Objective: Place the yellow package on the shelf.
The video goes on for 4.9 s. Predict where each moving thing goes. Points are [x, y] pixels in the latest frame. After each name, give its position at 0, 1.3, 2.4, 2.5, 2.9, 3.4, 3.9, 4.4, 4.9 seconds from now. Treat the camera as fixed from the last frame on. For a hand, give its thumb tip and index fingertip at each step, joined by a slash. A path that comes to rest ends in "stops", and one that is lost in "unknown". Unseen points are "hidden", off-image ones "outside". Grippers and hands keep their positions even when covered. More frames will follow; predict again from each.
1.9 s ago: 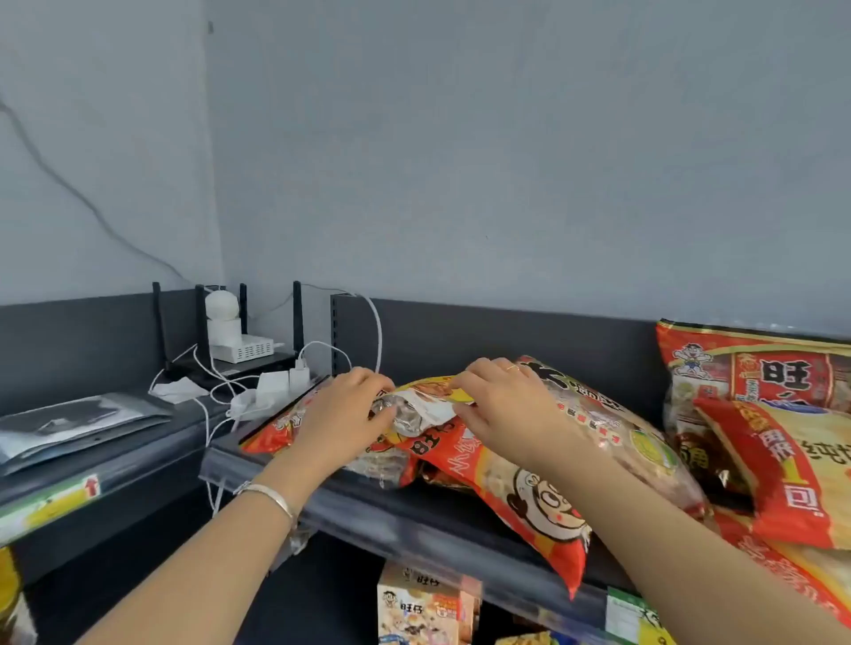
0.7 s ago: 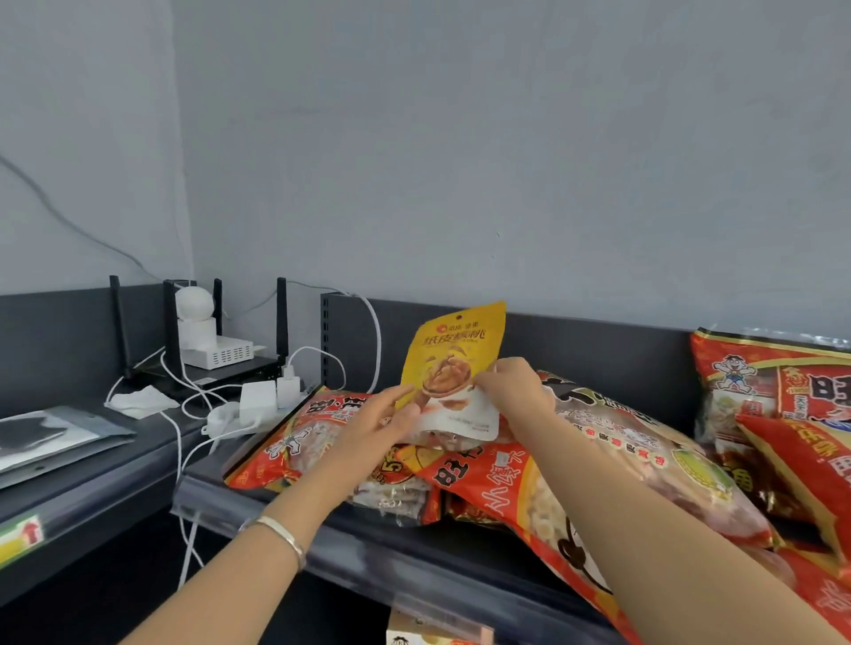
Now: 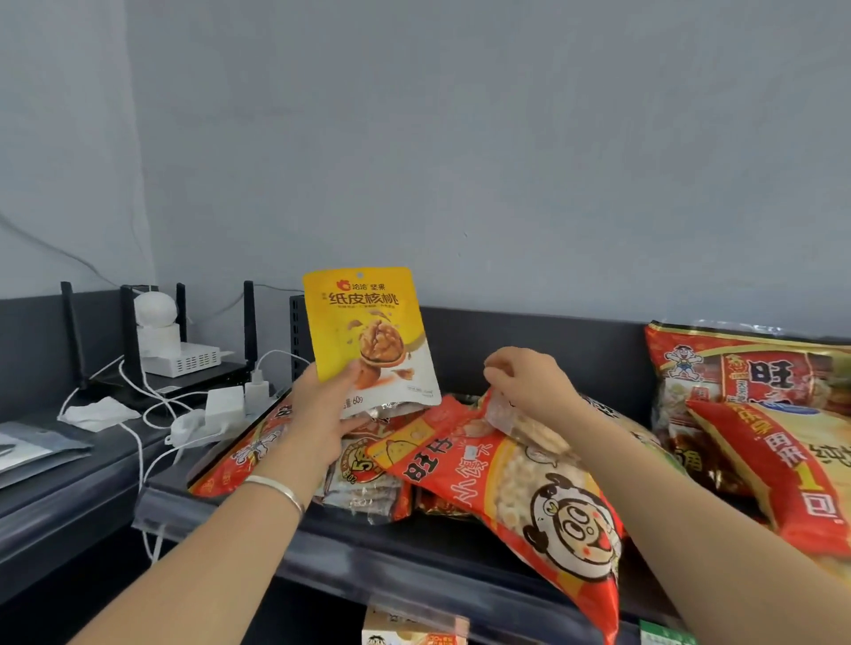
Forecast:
yellow walnut pouch: [370, 339] [445, 404] [366, 409] [356, 428] [380, 429] [514, 278] outside outside hidden
red mini bun snack bag: [519, 489] [519, 489] [518, 479] [515, 481] [522, 478] [640, 424] outside outside hidden
transparent rice cracker bag: [605, 432] [584, 420] [685, 478] [685, 478] [685, 478] [685, 478] [685, 478] hidden hidden
left hand: [358, 359]/[350, 354] [447, 404]/[450, 408] [396, 452]/[388, 432] [388, 470]/[369, 438] [390, 454]/[384, 435] [511, 331]/[506, 308] outside outside outside
right hand: [488, 362]/[482, 358] [524, 434]/[528, 390] [507, 559]/[521, 474] [513, 563]/[523, 474] [525, 541]/[527, 478] [654, 439]/[648, 437] outside unknown

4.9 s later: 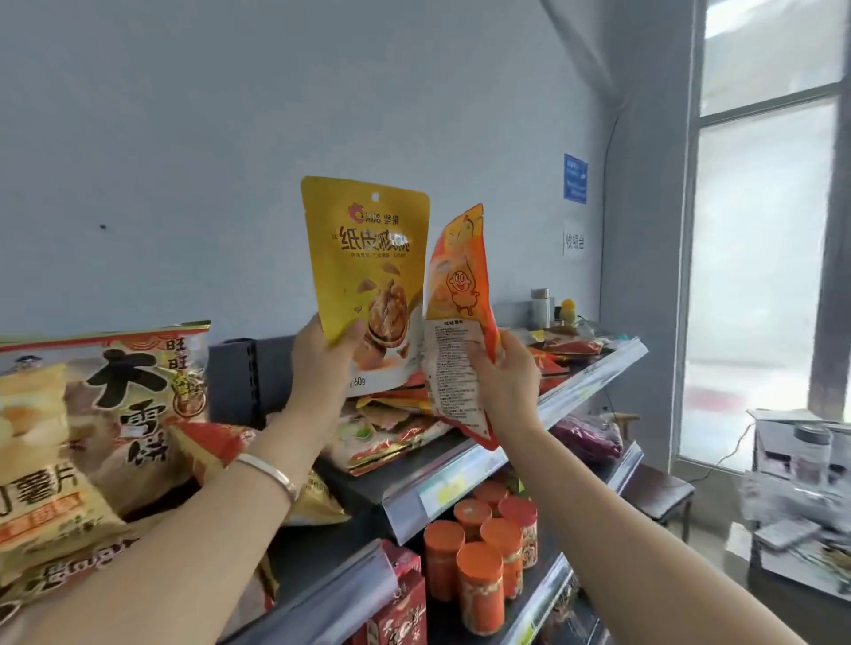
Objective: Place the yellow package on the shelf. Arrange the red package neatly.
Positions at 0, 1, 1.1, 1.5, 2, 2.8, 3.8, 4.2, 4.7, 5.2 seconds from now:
yellow walnut pouch: [368, 283] [459, 263] [461, 264] [460, 269] [486, 310] [486, 330] [486, 330] [486, 330] [486, 330] hidden
red mini bun snack bag: [460, 326] [499, 288] [490, 293] [481, 289] [499, 327] [517, 334] [517, 334] [517, 334] hidden hidden
red rice cracker bag: [422, 372] [422, 372] [422, 372] [422, 372] [422, 372] [422, 372] [414, 357] [405, 320] [252, 344] outside
left hand: [360, 314]/[362, 302] [430, 280]/[434, 281] [431, 281]/[435, 281] [428, 279]/[428, 283] [466, 318]/[466, 318] [424, 336]/[413, 333] [387, 335]/[356, 347] [348, 305]/[314, 316] [160, 322]/[98, 338] unknown
right hand: [475, 335]/[470, 343] [511, 283]/[510, 277] [501, 289]/[498, 280] [501, 310]/[493, 289] [496, 331]/[495, 338] [450, 334]/[442, 332] [424, 351]/[431, 343] [432, 311]/[438, 303] [292, 312]/[286, 316] outside

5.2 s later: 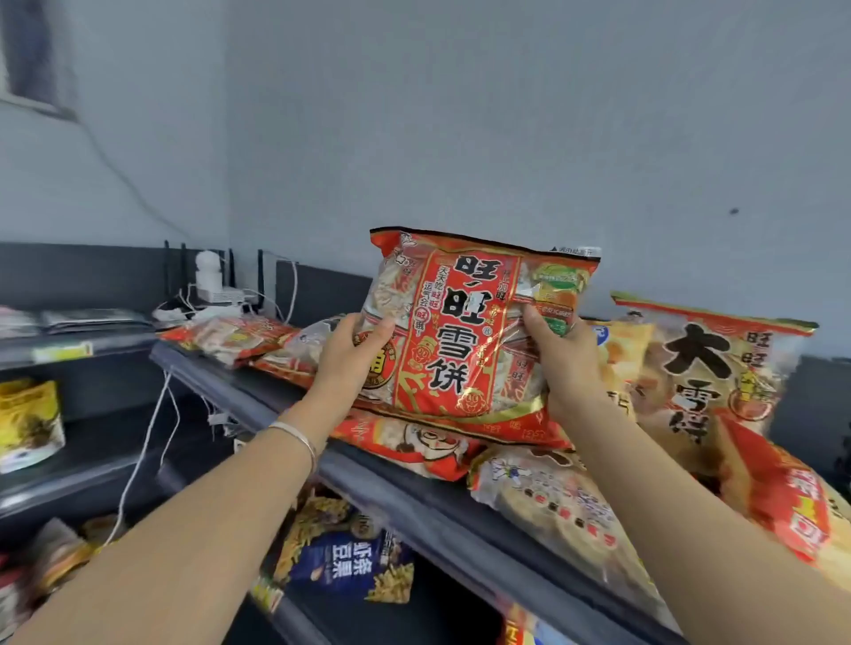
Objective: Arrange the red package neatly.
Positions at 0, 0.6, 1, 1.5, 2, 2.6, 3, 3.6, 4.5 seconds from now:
red rice cracker bag: [468, 335] [278, 291] [283, 260] [315, 258] [334, 303] [336, 306] [316, 297] [338, 281] [338, 281]
left hand: [394, 312]/[381, 313] [214, 278]/[209, 276] [241, 256]/[234, 256] [283, 256]/[273, 242] [312, 287]/[314, 272] [310, 287]/[305, 272] [277, 294]/[280, 289] [208, 318]/[191, 306] [227, 315]/[212, 320]
right hand: [522, 306]/[522, 310] [317, 260]/[317, 265] [311, 233]/[310, 237] [333, 252]/[335, 247] [346, 282]/[357, 290] [350, 294]/[361, 304] [304, 291]/[313, 298] [227, 323]/[253, 311] [244, 320]/[269, 322]

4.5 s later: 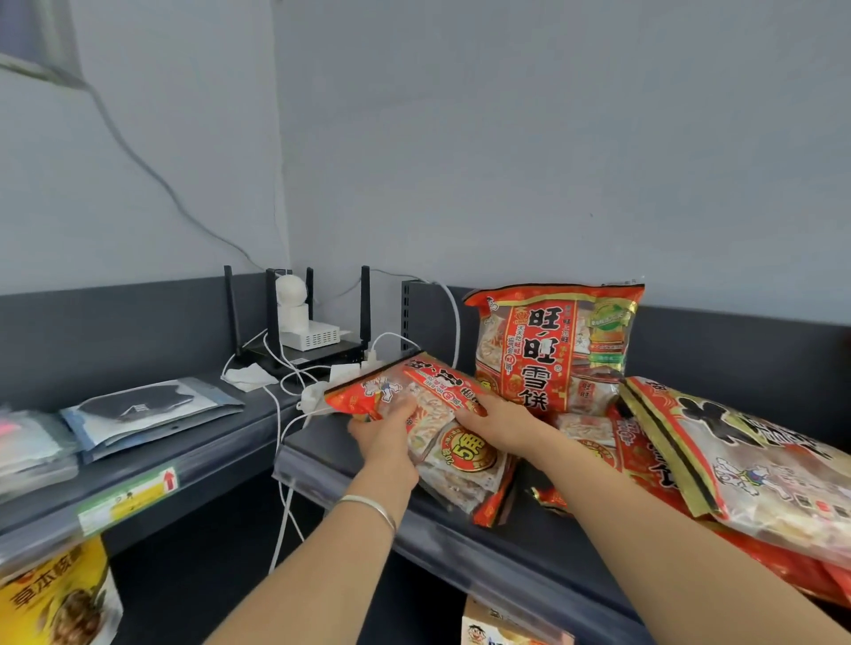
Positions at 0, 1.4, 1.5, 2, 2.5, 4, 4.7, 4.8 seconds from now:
red rice cracker bag: [432, 428] [496, 388] [495, 386] [485, 380] stops
transparent rice cracker bag: [745, 465] [745, 465] [745, 465] [745, 465] [790, 482] outside outside outside
left hand: [421, 399]/[379, 405] [502, 407]/[458, 344] [505, 405]/[459, 343] [535, 348]/[526, 318] [734, 425]/[670, 408] outside unknown
right hand: [451, 405]/[468, 396] [527, 367]/[555, 362] [528, 367]/[558, 362] [559, 344]/[579, 319] [807, 437]/[817, 420] outside unknown

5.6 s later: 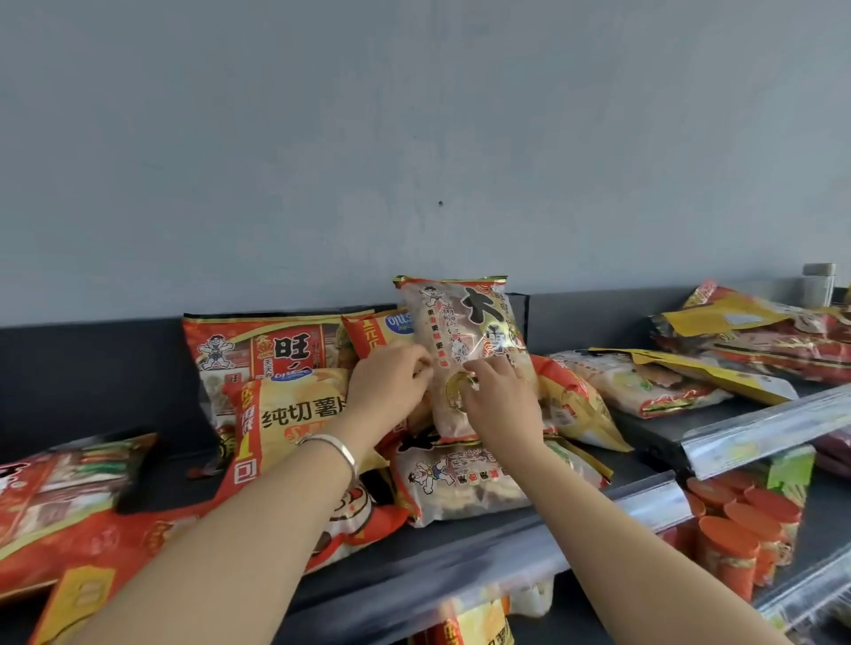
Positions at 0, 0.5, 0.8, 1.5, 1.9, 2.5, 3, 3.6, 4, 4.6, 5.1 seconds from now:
red rice cracker bag: [66, 512] [66, 512] [66, 512] [125, 507] [148, 466] outside outside outside outside outside outside
left hand: [433, 361]/[431, 350] [181, 384]/[191, 386] outside outside outside outside outside outside outside outside outside
right hand: [467, 377]/[465, 359] [234, 379]/[239, 360] [46, 468]/[83, 425] [102, 470]/[145, 457] [155, 435]/[196, 440] outside outside outside outside outside outside

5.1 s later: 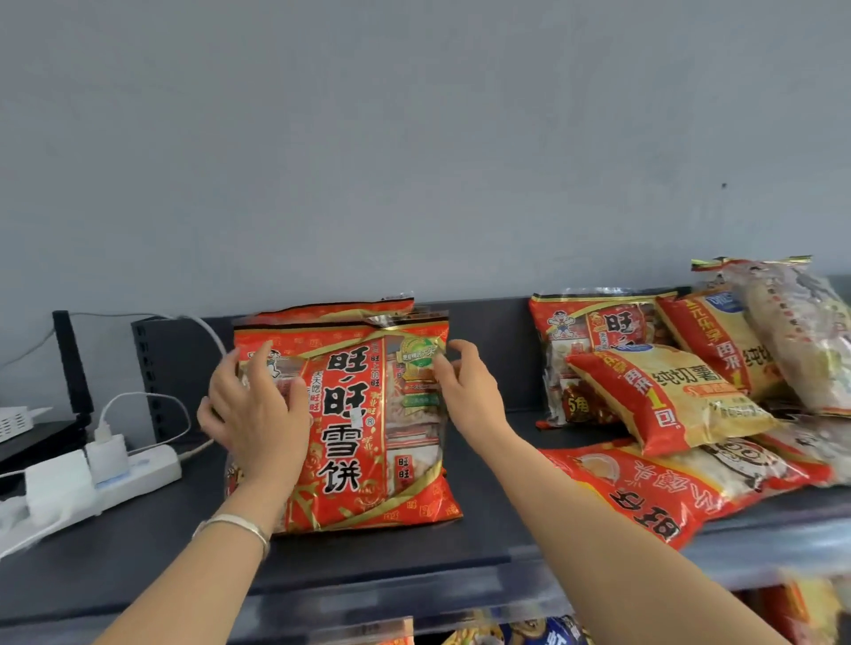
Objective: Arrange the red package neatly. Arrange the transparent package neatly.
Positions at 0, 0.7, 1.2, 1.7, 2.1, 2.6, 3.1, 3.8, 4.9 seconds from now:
yellow and red potato chip bag: [669, 395] [624, 398] [642, 336] outside outside outside outside outside hidden
red mini bun snack bag: [685, 481] [685, 481] [685, 481] [685, 481] [685, 481] [685, 481] [685, 481] [645, 492] outside
left hand: [297, 378]/[267, 346] [658, 372]/[628, 363] [695, 314]/[645, 304] [850, 299]/[828, 272] outside outside [707, 347]/[693, 346] [577, 461]/[548, 451] outside
right hand: [436, 351]/[447, 339] [687, 361]/[687, 339] [707, 321]/[716, 292] outside outside outside [750, 329]/[726, 329] [620, 449]/[608, 428] outside

